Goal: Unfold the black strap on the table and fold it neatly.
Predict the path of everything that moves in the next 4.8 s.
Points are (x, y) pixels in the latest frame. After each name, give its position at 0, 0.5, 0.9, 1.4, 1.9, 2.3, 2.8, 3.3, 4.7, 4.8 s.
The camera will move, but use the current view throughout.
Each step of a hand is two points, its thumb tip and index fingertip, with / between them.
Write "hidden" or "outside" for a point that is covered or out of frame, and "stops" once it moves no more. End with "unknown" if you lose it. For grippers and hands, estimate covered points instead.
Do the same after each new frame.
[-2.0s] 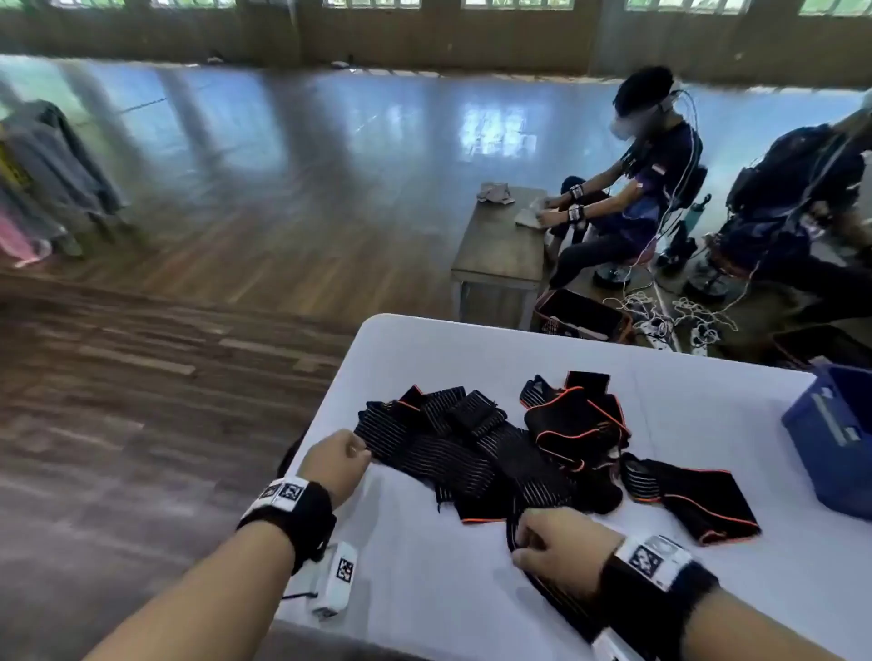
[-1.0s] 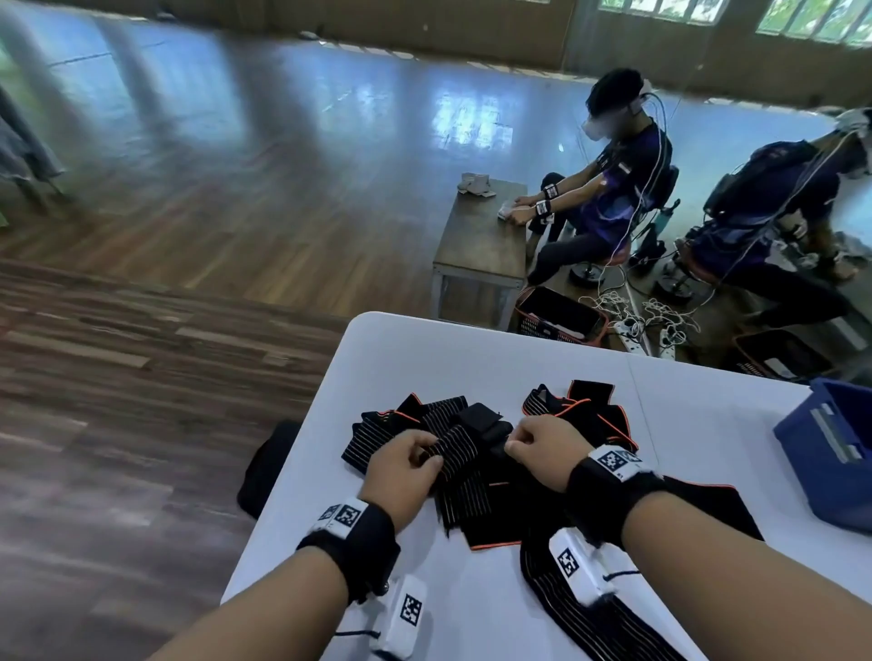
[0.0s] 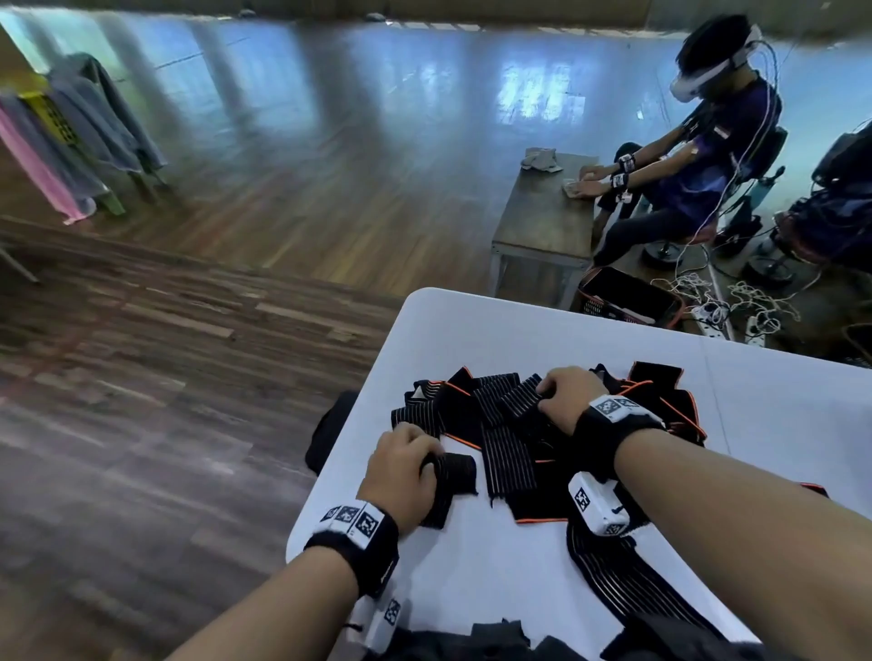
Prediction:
black strap with white stripes: (484, 423) (501, 405) (538, 380) (720, 367) outside outside outside outside (811, 581) (800, 572)
left hand: (428, 468)/(443, 454) (456, 436)/(455, 443) (491, 293)/(498, 293) (761, 169)/(786, 174) outside outside outside outside (761, 475)/(753, 435) (750, 466)/(745, 428)
right hand: (547, 402)/(539, 398) (564, 375)/(563, 378) (608, 301)/(603, 298) (858, 197)/outside outside outside outside outside outside outside

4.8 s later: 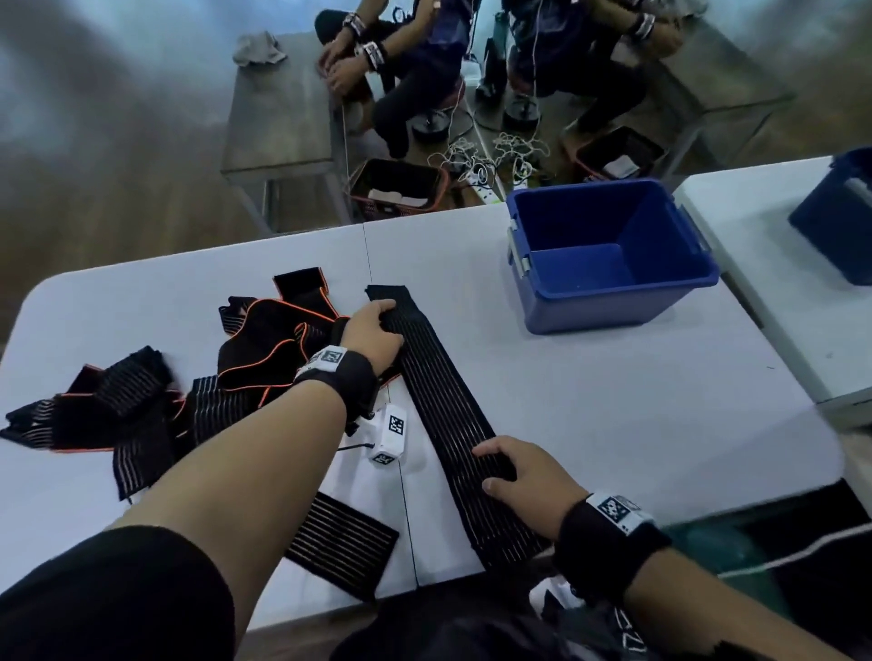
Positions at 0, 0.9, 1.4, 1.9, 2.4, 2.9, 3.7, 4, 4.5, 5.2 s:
black strap with white stripes: (444, 413) (456, 372) (458, 381) (466, 395) (469, 408) (481, 419) (474, 403) (475, 401) (470, 392) (475, 388)
left hand: (397, 340)/(394, 305) (420, 339)/(414, 315) (444, 469)/(438, 465) (485, 537)/(467, 483) (481, 544)/(472, 498) (482, 533)/(466, 492) (471, 487)/(461, 475) (475, 489)/(465, 469) (480, 497)/(467, 460) (464, 453)/(461, 489)
right hand: (484, 479)/(473, 451) (501, 481)/(513, 448) (511, 486)/(514, 474) (504, 535)/(500, 466) (507, 523)/(506, 491) (523, 539)/(515, 499) (518, 481)/(530, 487) (520, 486)/(514, 463) (515, 523)/(508, 462) (513, 450)/(517, 469)

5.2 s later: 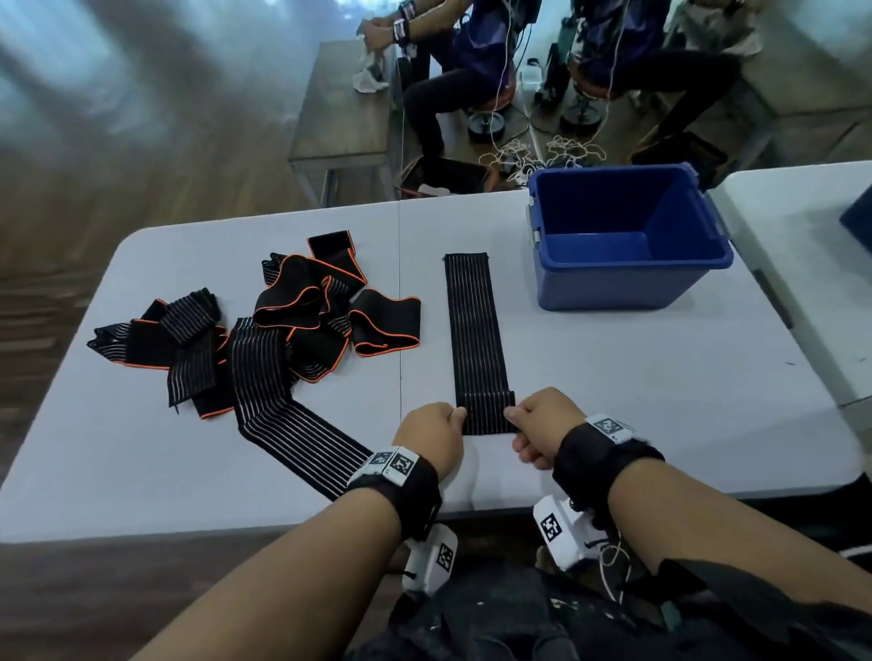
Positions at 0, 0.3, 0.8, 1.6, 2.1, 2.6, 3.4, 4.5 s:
left hand: (460, 404)/(453, 436) (459, 404)/(451, 433) (466, 406)/(464, 396) (462, 403)/(467, 403) (462, 403)/(458, 423) (465, 410)/(455, 429) (482, 454)/(467, 393) (456, 389)/(452, 389)
right hand: (506, 408)/(508, 425) (502, 405)/(512, 426) (505, 408)/(519, 397) (502, 405)/(508, 415) (498, 397)/(528, 418) (500, 407)/(527, 415) (498, 438)/(504, 406) (499, 399)/(527, 417)

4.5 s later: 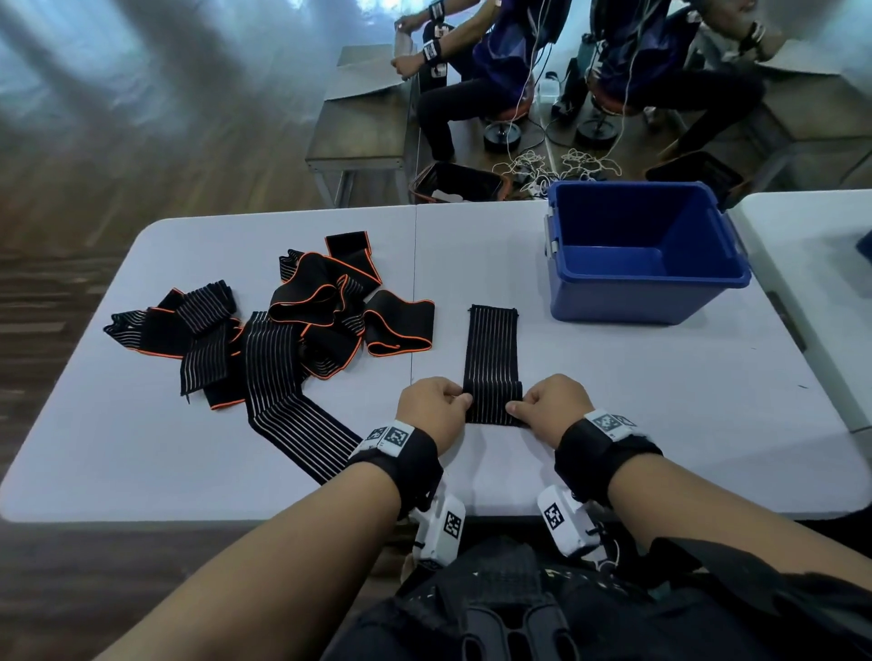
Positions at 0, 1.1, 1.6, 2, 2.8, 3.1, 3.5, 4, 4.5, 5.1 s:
black strap with white stripes: (492, 368) (489, 365) (494, 388) (496, 390) (485, 401) (496, 402) (494, 401) (499, 412) (543, 384) (651, 355)
left hand: (466, 393)/(462, 393) (472, 400)/(474, 396) (474, 399)/(462, 426) (478, 398)/(476, 387) (487, 426)/(470, 414) (490, 438)/(461, 434) (490, 428)/(481, 388) (482, 397)/(469, 396) (530, 373)/(528, 374) (660, 368)/(663, 354)
right hand: (509, 405)/(536, 425) (510, 405)/(506, 402) (507, 396)/(539, 418) (510, 395)/(537, 387) (501, 418)/(487, 386) (502, 424)/(496, 381) (503, 422)/(509, 364) (506, 406)/(523, 403) (581, 385)/(589, 380) (712, 377)/(718, 356)

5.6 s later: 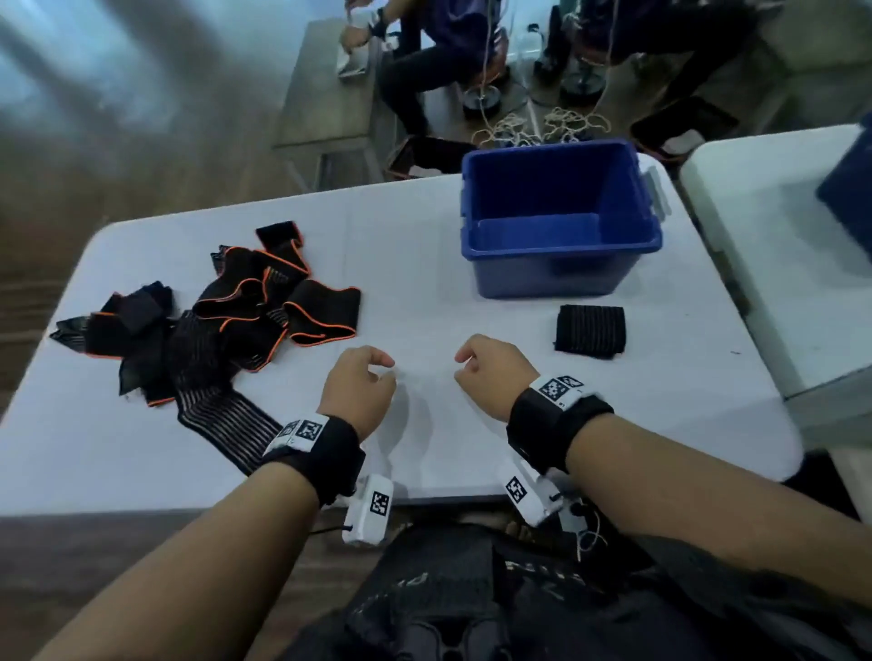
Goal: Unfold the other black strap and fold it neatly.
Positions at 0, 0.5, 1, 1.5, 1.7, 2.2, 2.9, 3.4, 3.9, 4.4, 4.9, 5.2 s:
black strap with white stripes: (199, 368) (203, 384) (221, 379) (205, 361) (188, 362) (228, 358) (195, 349) (104, 242) (183, 199) (267, 183) (344, 166) (372, 170)
left hand: (387, 376)/(393, 368) (300, 481)/(279, 457) (271, 467)/(284, 447) (186, 412)/(196, 391) (141, 400)/(152, 392) (132, 394)/(146, 368) (33, 303)/(30, 297) outside outside outside outside outside
right hand: (463, 369)/(457, 362) (343, 416)/(337, 415) (315, 443)/(286, 423) (258, 372)/(273, 376) (222, 339)/(234, 354) (201, 345)/(183, 328) (159, 328)/(133, 303) outside (64, 111)/outside (200, 60)/outside (300, 4)/outside (354, 33)/outside

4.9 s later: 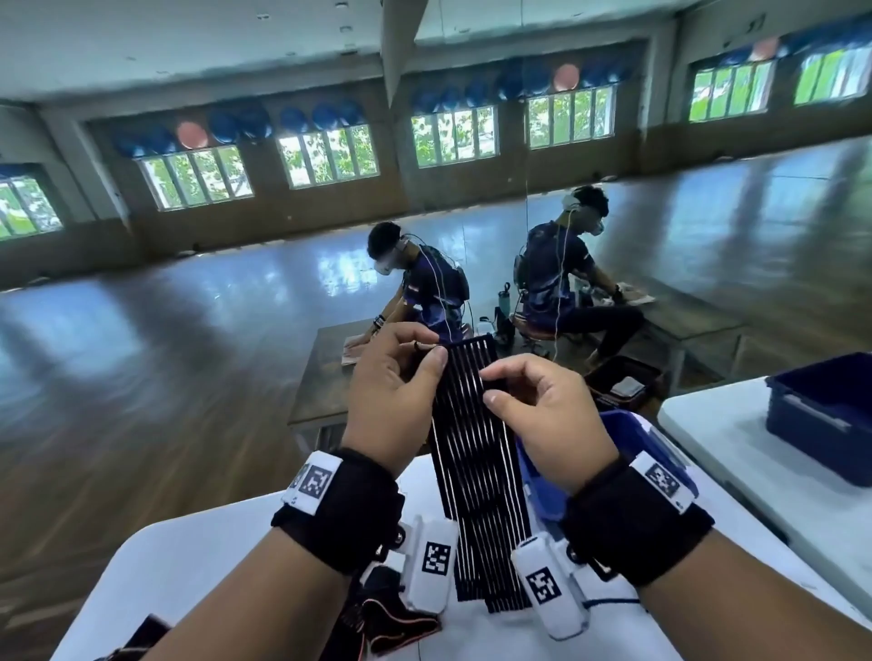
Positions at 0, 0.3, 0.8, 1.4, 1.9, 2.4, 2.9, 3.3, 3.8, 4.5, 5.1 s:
black strap with white stripes: (480, 470) (502, 471) (483, 503) (482, 508) (488, 598) (507, 650) (512, 651) (506, 636) (512, 647) (505, 631) (503, 646)
left hand: (439, 352)/(437, 340) (464, 398)/(451, 370) (442, 421)/(447, 400) (448, 454)/(451, 410) (437, 476)/(440, 445) (472, 525)/(474, 499) (482, 580)/(486, 565) outside outside outside outside
right hand: (486, 394)/(479, 378) (507, 400)/(499, 377) (499, 437)/(486, 402) (498, 567)/(480, 537) outside outside outside outside outside outside outside

